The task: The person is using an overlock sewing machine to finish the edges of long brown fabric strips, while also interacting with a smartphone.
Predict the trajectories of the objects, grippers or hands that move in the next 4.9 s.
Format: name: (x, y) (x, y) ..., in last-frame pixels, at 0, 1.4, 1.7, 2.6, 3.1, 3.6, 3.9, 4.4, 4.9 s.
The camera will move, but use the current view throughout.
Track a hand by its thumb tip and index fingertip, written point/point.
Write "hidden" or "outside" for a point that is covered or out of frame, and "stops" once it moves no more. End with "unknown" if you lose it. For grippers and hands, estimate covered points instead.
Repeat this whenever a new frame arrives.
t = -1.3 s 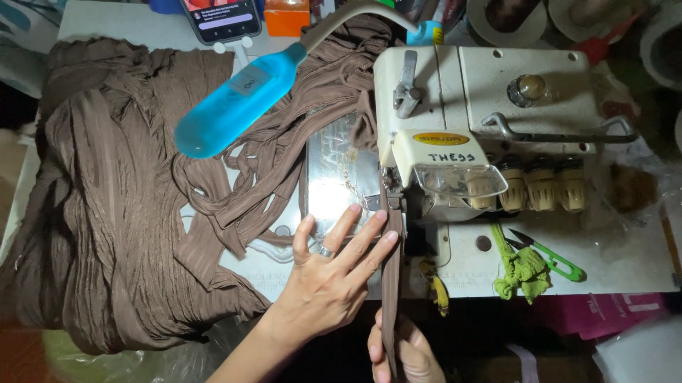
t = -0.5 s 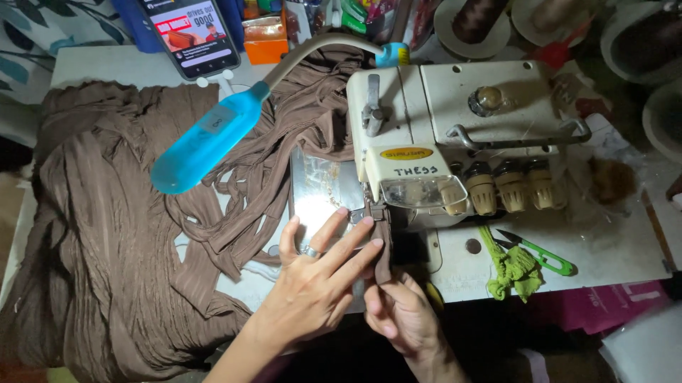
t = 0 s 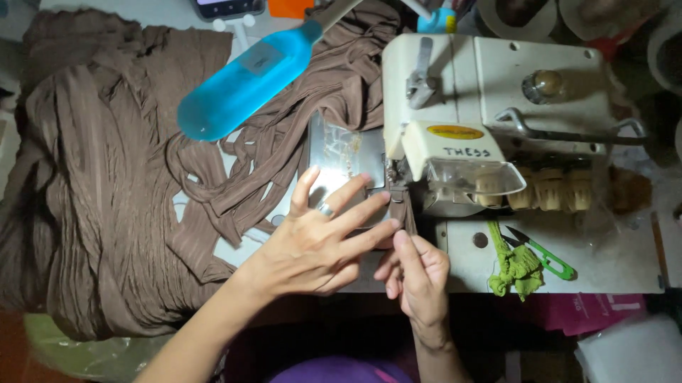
long brown fabric strip: (400, 211) (210, 188) stops
long brown fabric strip: hidden (196, 268) (196, 268) (256, 285) (277, 321) (268, 296) (300, 316) (339, 322) (366, 314)
left hand: (361, 257)/(390, 223) (129, 173)/(91, 145) (134, 277)/(109, 286) (266, 304)/(259, 304) (181, 263)/(174, 230) (23, 266)/(44, 233) (178, 306)/(205, 261) (325, 307)/(334, 265) (363, 316)/(370, 299)
right hand: (401, 237)/(378, 249) (373, 304)/(354, 303) (361, 315)/(346, 313) (303, 354)/(302, 291) (386, 356)/(380, 352) (422, 320)/(416, 316) (389, 333)/(385, 307) (369, 342)/(362, 320) (375, 321)/(374, 284)

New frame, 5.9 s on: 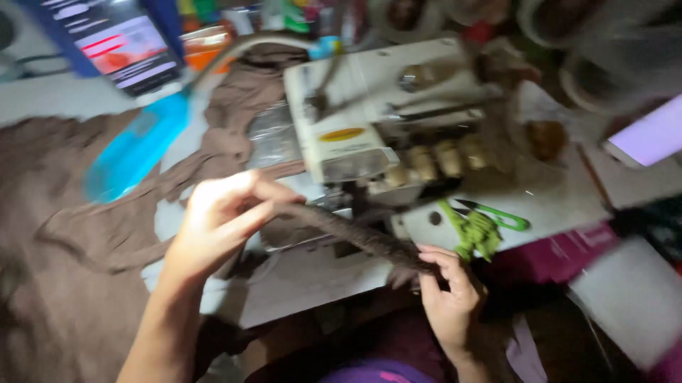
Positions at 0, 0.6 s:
left hand: (281, 202)/(296, 201) (379, 330)/(385, 327)
right hand: (423, 262)/(421, 260) (367, 330)/(361, 304)

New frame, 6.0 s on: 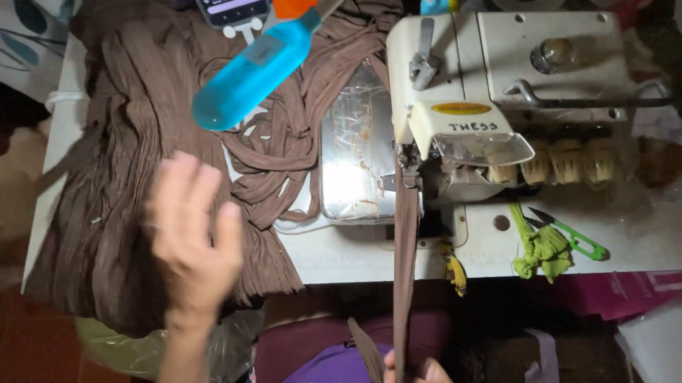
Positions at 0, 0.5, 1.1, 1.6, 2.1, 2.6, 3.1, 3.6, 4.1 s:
long brown fabric strip: hidden (405, 290) (408, 270) (408, 255) (408, 236) (410, 211) (408, 202) stops
left hand: (226, 202)/(212, 173) (361, 243)/(400, 217) (377, 250)/(408, 226) (375, 250)/(407, 223) (386, 259)/(407, 224) (375, 253)/(410, 220) (378, 252)/(402, 208) (374, 234)/(397, 196) (382, 205)/(405, 194)

